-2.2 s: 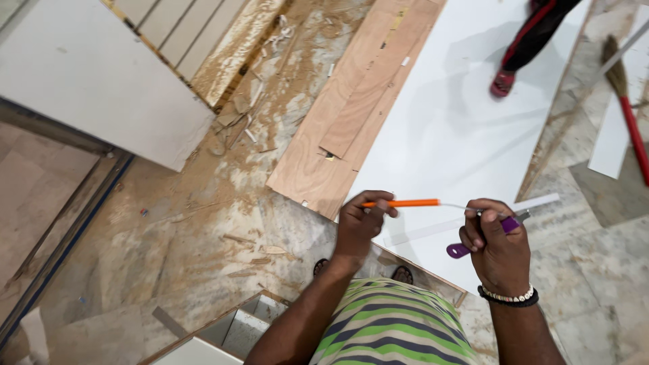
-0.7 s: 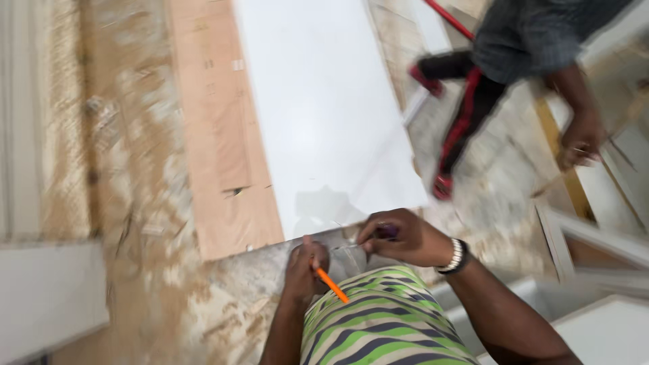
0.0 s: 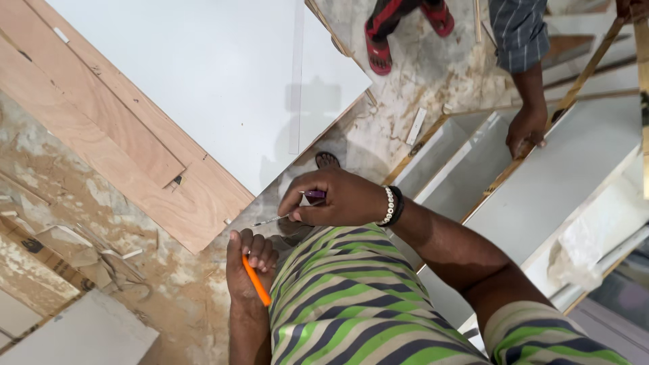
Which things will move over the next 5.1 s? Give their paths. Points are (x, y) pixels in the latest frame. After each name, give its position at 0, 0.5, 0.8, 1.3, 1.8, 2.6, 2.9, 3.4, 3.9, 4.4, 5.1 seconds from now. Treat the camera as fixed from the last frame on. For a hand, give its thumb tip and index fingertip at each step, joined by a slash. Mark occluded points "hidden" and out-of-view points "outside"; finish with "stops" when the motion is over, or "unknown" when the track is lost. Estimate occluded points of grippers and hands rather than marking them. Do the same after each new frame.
orange pen: (256, 280) (191, 324) (162, 345) (150, 351) (142, 355) (150, 352) (130, 332) (116, 320) (122, 321) (157, 291) (149, 305)
purple utility knife: (314, 196) (245, 278) (204, 316) (156, 335) (163, 325) (164, 309) (174, 315) outside outside outside (144, 337)
thin pen refill: (271, 220) (217, 277) (189, 311) (125, 350) (146, 321) (146, 315) (132, 321) outside outside hidden hidden
left hand: (231, 234)/(246, 253) (198, 277)/(216, 276) (176, 306)/(188, 302) (155, 311)/(164, 314) (144, 317)/(155, 320) (138, 312)/(154, 317) (88, 303)/(111, 312) (69, 300)/(91, 312) (76, 302)/(98, 311) (117, 275)/(132, 285) (121, 309)/(154, 312)
right hand: (297, 220)/(288, 217) (224, 293)/(218, 287) (187, 329)/(185, 325) (129, 359)/(129, 348) (130, 342)/(134, 333) (137, 326)/(141, 318) (139, 323)/(144, 314) outside outside outside/(111, 364) (117, 345)/(106, 331)

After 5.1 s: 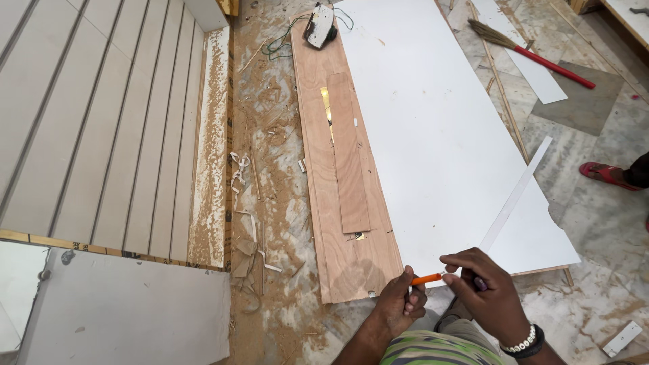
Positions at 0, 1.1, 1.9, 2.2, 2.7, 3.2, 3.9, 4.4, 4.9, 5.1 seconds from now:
orange pen: (425, 279) (433, 274) (448, 285) (439, 269) (423, 245) (418, 302) (403, 303) (366, 301) (398, 305) (406, 307)
purple utility knife: (478, 283) (482, 294) (475, 281) (470, 281) (462, 282) (452, 283) (439, 274) (426, 295) (413, 316) (415, 316)
left hand: (405, 266)/(418, 288) (410, 268)/(431, 289) (432, 269)/(437, 271) (411, 258)/(409, 247) (383, 273)/(377, 260) (396, 335)/(386, 313) (399, 332)/(386, 308) (359, 311)/(355, 290) (352, 295)/(354, 276) (362, 292)/(364, 274)
right hand: (443, 278)/(440, 263) (449, 274)/(455, 263) (453, 293)/(442, 277) (402, 261)/(393, 247) (398, 254)/(387, 241) (425, 308)/(412, 292) (416, 296)/(404, 284) (348, 293)/(345, 298) (387, 287)/(380, 295) (394, 284)/(390, 298)

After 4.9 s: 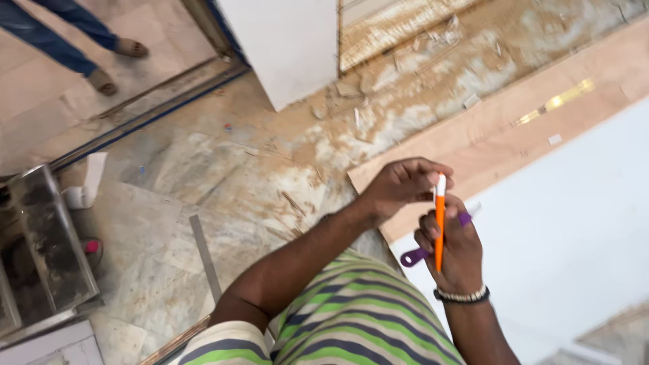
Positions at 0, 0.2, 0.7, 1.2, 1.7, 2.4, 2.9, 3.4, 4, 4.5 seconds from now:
orange pen: (439, 223) (444, 230) (444, 232) (450, 242) (455, 243) (449, 233) (449, 242) (446, 244) (443, 240) (449, 256)
purple utility knife: (437, 239) (440, 241) (449, 248) (452, 248) (453, 249) (446, 247) (445, 257) (444, 254) (450, 248) (459, 265)
left hand: (432, 177)/(445, 175) (445, 185)/(457, 182) (456, 196)/(465, 188) (451, 202)/(460, 194) (454, 202)/(461, 196) (454, 193)/(455, 187) (454, 209)/(464, 199) (455, 210)/(462, 203) (454, 208)/(460, 199) (472, 229)/(473, 222)
right hand: (457, 207)/(441, 204) (465, 213)/(444, 214) (457, 226)/(442, 225) (471, 225)/(457, 223) (462, 233)/(458, 229) (459, 226)/(446, 227) (471, 239)/(440, 236) (470, 235)/(441, 226) (451, 235)/(443, 220) (476, 252)/(459, 243)

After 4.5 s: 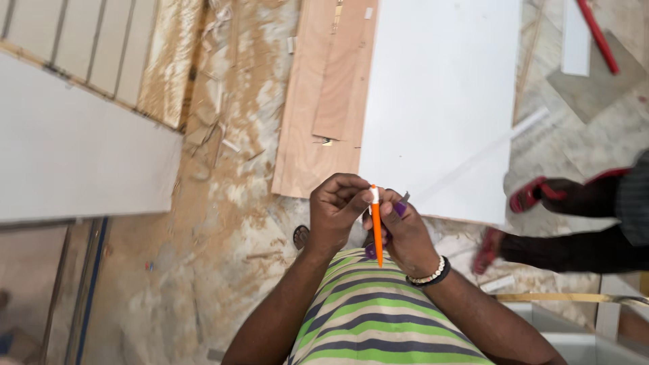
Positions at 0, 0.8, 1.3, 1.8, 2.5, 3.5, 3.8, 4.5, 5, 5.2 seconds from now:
orange pen: (377, 226) (316, 208) (265, 181) (196, 190) (195, 174) (131, 245) (115, 247) (123, 242) (135, 216) (144, 219)
purple utility knife: (390, 222) (334, 206) (288, 191) (216, 206) (216, 195) (135, 268) (134, 269) (135, 274) (139, 287) (154, 289)
left hand: (369, 192)/(366, 184) (305, 182)/(301, 177) (247, 159)/(245, 154) (177, 162)/(184, 153) (177, 143)/(183, 133) (124, 224)/(144, 231) (95, 230)/(120, 216) (114, 220)/(137, 205) (117, 183)/(136, 167) (123, 190)/(144, 171)
right hand: (389, 202)/(375, 204) (316, 200)/(311, 204) (273, 184)/(272, 190) (208, 188)/(207, 193) (202, 181)/(206, 181) (138, 245)/(137, 245) (130, 245)/(135, 247) (132, 255)/(137, 247) (134, 266)/(137, 265) (146, 267)/(149, 268)

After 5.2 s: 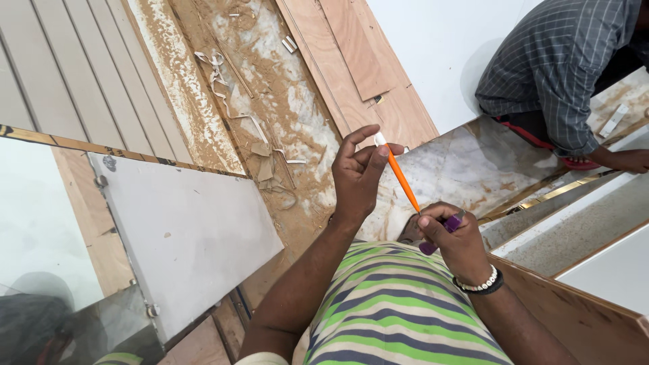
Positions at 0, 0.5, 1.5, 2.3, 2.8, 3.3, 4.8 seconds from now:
orange pen: (400, 174) (423, 164) (438, 170) (429, 168) (440, 176) (462, 206) (455, 194)
purple utility knife: (443, 231) (467, 218) (471, 218) (466, 225) (466, 221) (515, 196) (494, 194)
left hand: (384, 149)/(378, 130) (410, 142)/(405, 126) (434, 144)/(425, 121) (422, 142)/(411, 118) (441, 164)/(452, 158) (451, 205)/(458, 233) (452, 192)/(450, 221)
right hand: (422, 219)/(417, 222) (448, 203)/(442, 205) (456, 204)/(445, 209) (446, 213)/(440, 218) (438, 222)/(435, 217) (487, 192)/(480, 186) (463, 185)/(471, 162)

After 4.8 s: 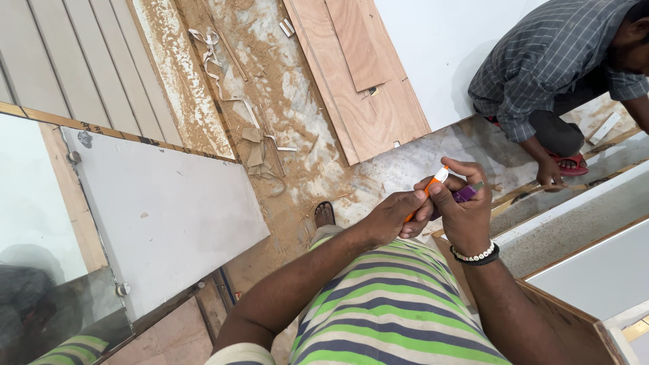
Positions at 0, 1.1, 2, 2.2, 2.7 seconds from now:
orange pen: (426, 193) (423, 198) (377, 216) (386, 224) (453, 257)
purple utility knife: (463, 196) (464, 193) (442, 232) (437, 260) (457, 291)
left hand: (422, 191)/(419, 220) (424, 190)/(421, 217) (376, 211)/(388, 229) (385, 226)/(397, 232) (443, 262)/(450, 260)
right hand: (435, 184)/(444, 162) (435, 179)/(447, 163) (458, 215)/(456, 199) (455, 245)/(444, 232) (478, 285)/(470, 269)

